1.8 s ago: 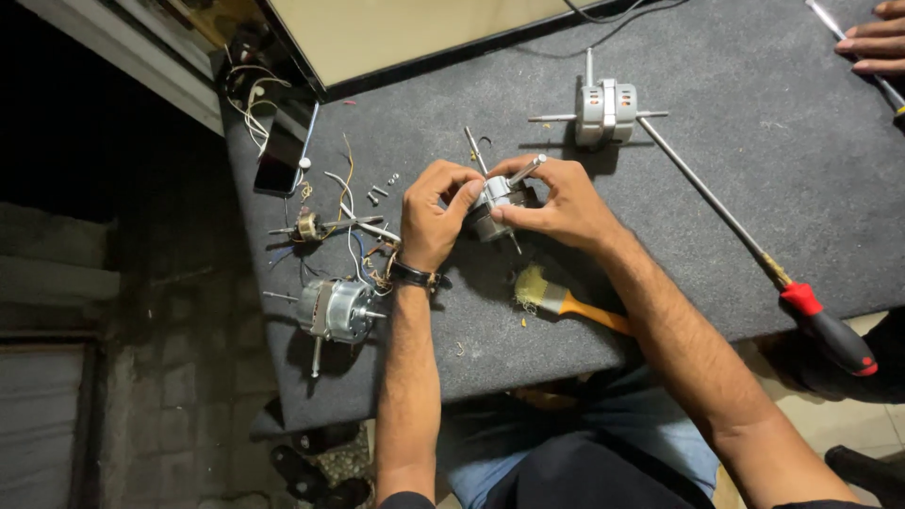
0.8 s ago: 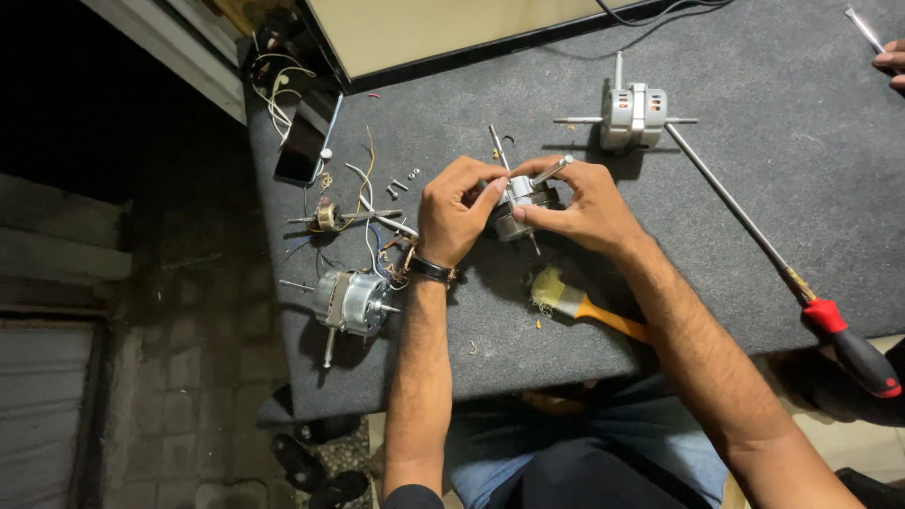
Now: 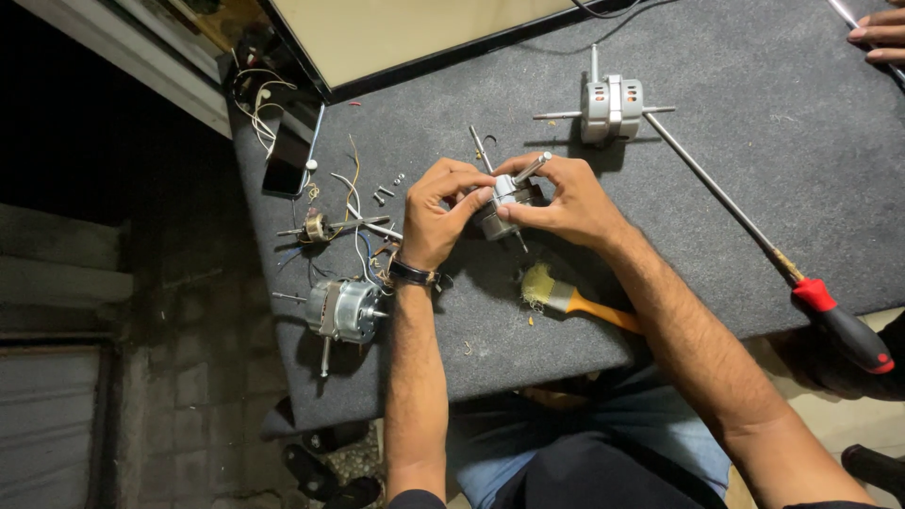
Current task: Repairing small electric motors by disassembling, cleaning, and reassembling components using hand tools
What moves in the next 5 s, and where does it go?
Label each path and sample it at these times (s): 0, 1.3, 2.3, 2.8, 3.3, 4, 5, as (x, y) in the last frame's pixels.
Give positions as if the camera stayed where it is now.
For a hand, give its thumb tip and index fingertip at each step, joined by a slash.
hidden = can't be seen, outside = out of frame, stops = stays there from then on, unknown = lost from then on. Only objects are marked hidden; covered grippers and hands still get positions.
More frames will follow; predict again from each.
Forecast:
long screwdriver with red and black handle: (768, 243) (768, 243) (768, 243) (768, 243) (768, 243) (768, 243) (782, 326)
left hand: (491, 188)/(495, 181) (484, 178)/(487, 176) (488, 188)/(490, 180) (519, 220)/(501, 178) (523, 233)/(503, 177) (512, 219)/(490, 176) (509, 223)/(484, 184)
right hand: (498, 212)/(499, 172) (499, 213)/(499, 172) (498, 209)/(501, 169) (500, 205)/(502, 164) (503, 205)/(507, 164) (634, 270)/(644, 263) (860, 443)/(856, 397)

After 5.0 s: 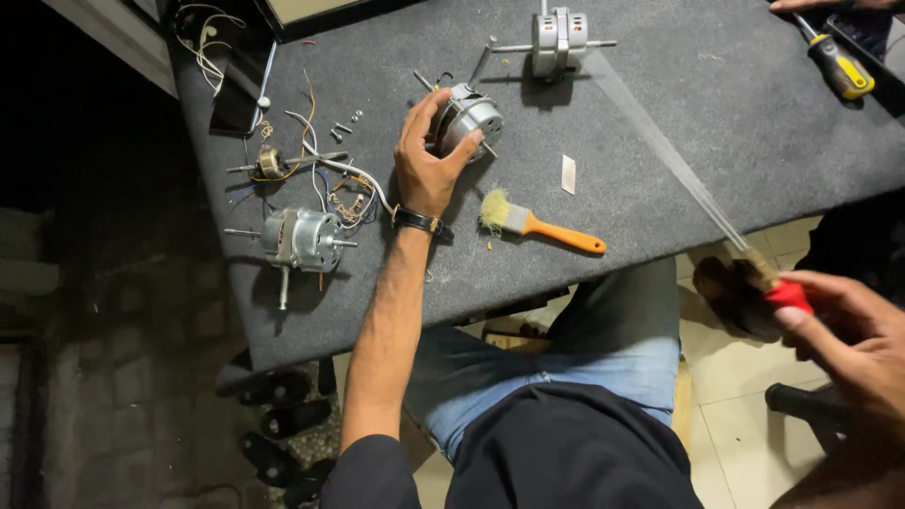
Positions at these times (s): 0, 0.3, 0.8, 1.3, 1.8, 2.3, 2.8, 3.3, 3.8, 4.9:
long screwdriver with red and black handle: (721, 222) (637, 252) (621, 231) (629, 209) (630, 199) (628, 206) (620, 212) (613, 235) (609, 244) (611, 229)
right hand: (786, 312)/(783, 276) (696, 322)/(694, 290) (679, 296)/(682, 264) (710, 275)/(715, 240) (711, 257)/(714, 234) (714, 265)/(713, 235) (714, 283)/(711, 250) (696, 308)/(685, 300) (682, 311)/(671, 330) (675, 320)/(683, 283)

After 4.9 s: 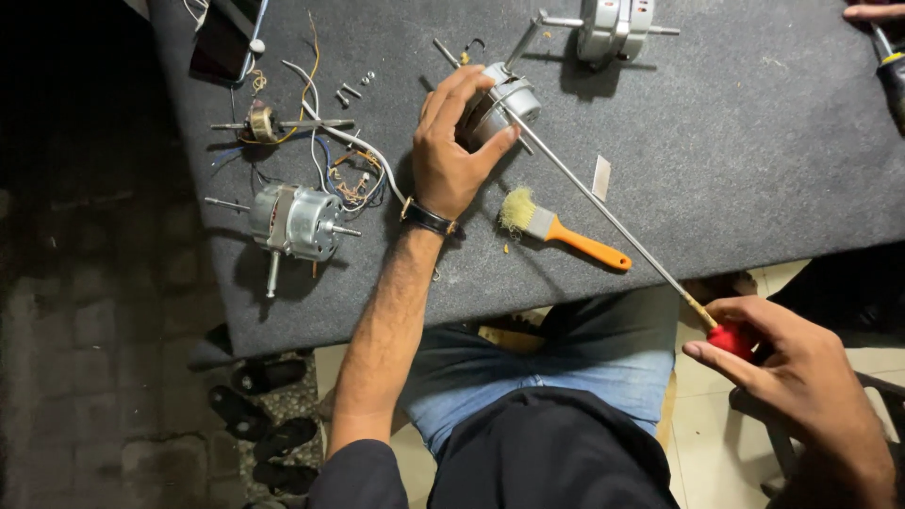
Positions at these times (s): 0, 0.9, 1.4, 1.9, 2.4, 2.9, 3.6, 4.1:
long screwdriver with red and black handle: (639, 247) (643, 247) (644, 255) (644, 256) (650, 243) (625, 261) (582, 310) (575, 310)
left hand: (513, 128)/(492, 84) (512, 118)/(491, 71) (475, 99)/(495, 78) (483, 100)/(488, 98) (479, 98)/(482, 94) (479, 98)/(482, 94) (490, 106)/(492, 103) (486, 109)/(488, 107)
right hand: (694, 355)/(708, 317) (726, 336)/(706, 315) (715, 325)/(693, 322) (723, 332)/(704, 314) (718, 327)/(722, 307) (682, 357)/(692, 355) (605, 359)/(605, 380) (631, 381)/(606, 411)

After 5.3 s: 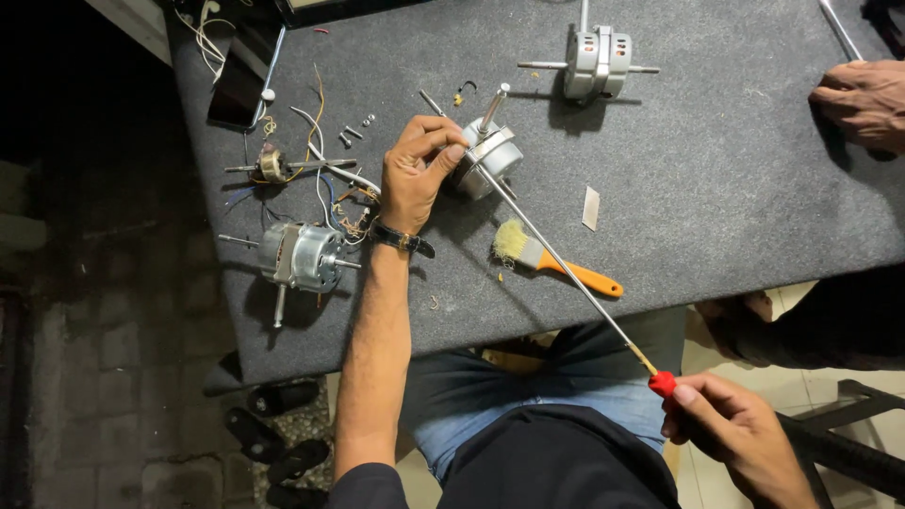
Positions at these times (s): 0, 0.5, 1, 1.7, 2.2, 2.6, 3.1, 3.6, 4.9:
long screwdriver with red and black handle: (600, 308) (598, 308) (592, 312) (594, 319) (595, 315) (594, 317) (595, 322) (573, 327) (610, 300)
left hand: (462, 147)/(466, 142) (463, 148)/(467, 144) (460, 147)/(464, 141) (460, 149)/(464, 144) (469, 170)/(468, 141) (469, 169)/(467, 145) (471, 170)/(470, 146) (473, 170)/(468, 133) (464, 167)/(464, 141)
right hand: (678, 389)/(661, 401) (654, 406)/(662, 394) (667, 384)/(636, 372) (659, 406)/(647, 363) (649, 406)/(647, 369) (656, 393)/(648, 374) (643, 397)/(630, 354) (622, 391)/(599, 380) (678, 380)/(665, 375)

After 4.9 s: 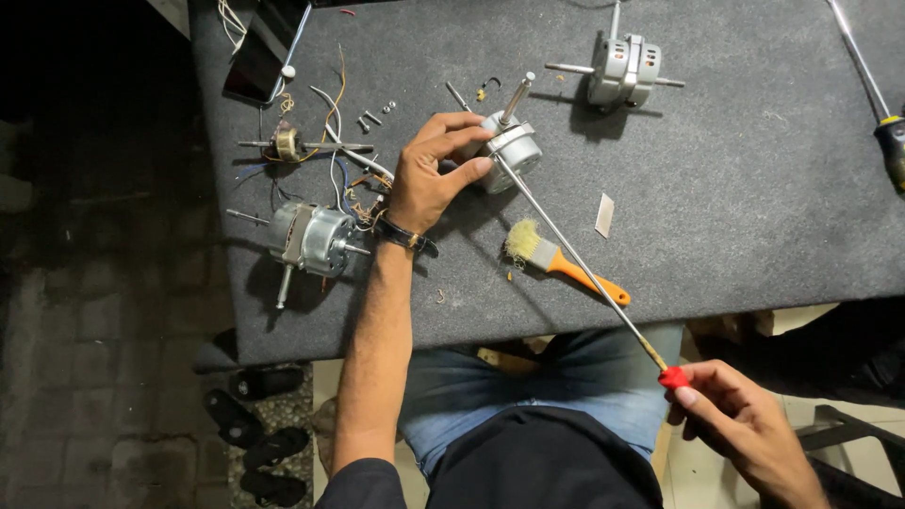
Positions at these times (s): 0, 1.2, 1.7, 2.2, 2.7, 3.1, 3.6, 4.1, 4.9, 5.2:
long screwdriver with red and black handle: (617, 307) (610, 302) (610, 314) (605, 322) (574, 335) (574, 341) (614, 310) (683, 307) (679, 303) (678, 298)
left hand: (488, 161)/(491, 135) (490, 164)/(489, 137) (487, 161)/(486, 135) (489, 163)/(488, 138) (484, 164)/(485, 137) (482, 165)/(484, 140) (478, 159)/(479, 135) (484, 157)/(482, 132) (479, 153)/(476, 129) (476, 152)/(473, 131)
right hand: (680, 390)/(666, 384) (659, 386)/(647, 359) (654, 389)/(650, 381) (647, 387)/(635, 378) (616, 416)/(594, 397) (643, 409)/(626, 430) (700, 426)/(698, 386) (804, 423)/(839, 401) (819, 421)/(843, 398) (810, 404)/(839, 395)

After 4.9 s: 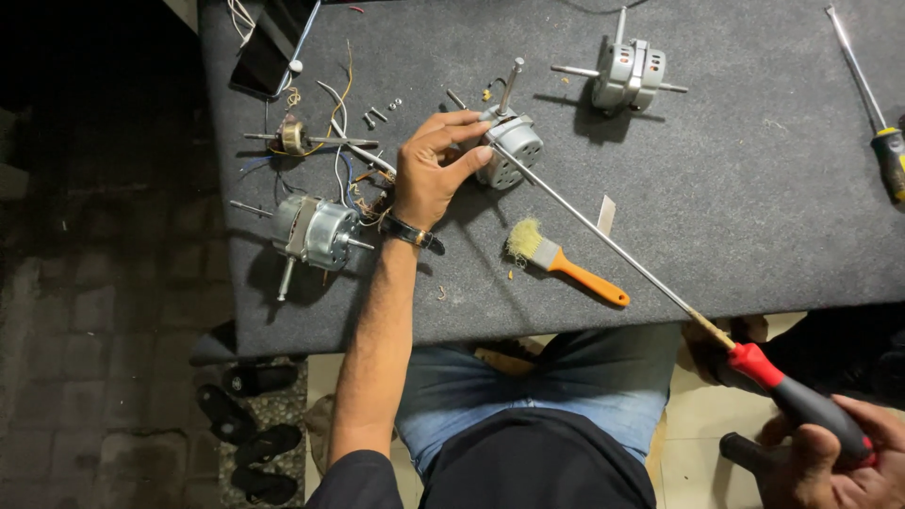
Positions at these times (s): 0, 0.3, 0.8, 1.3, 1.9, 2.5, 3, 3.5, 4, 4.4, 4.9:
long screwdriver with red and black handle: (682, 304) (681, 300) (681, 302) (679, 298) (690, 304) (701, 304) (691, 307) (692, 306) (698, 308) (695, 313) (682, 315)
right hand: (818, 422)/(841, 401) (809, 406)/(837, 398) (816, 434)/(779, 462) (808, 421)/(865, 388) (806, 410)/(801, 390) (812, 417)/(904, 349) (810, 405)/(778, 411) (822, 419)/(823, 360) (810, 421)/(892, 354) (796, 418)/(798, 362) (771, 435)/(861, 407)

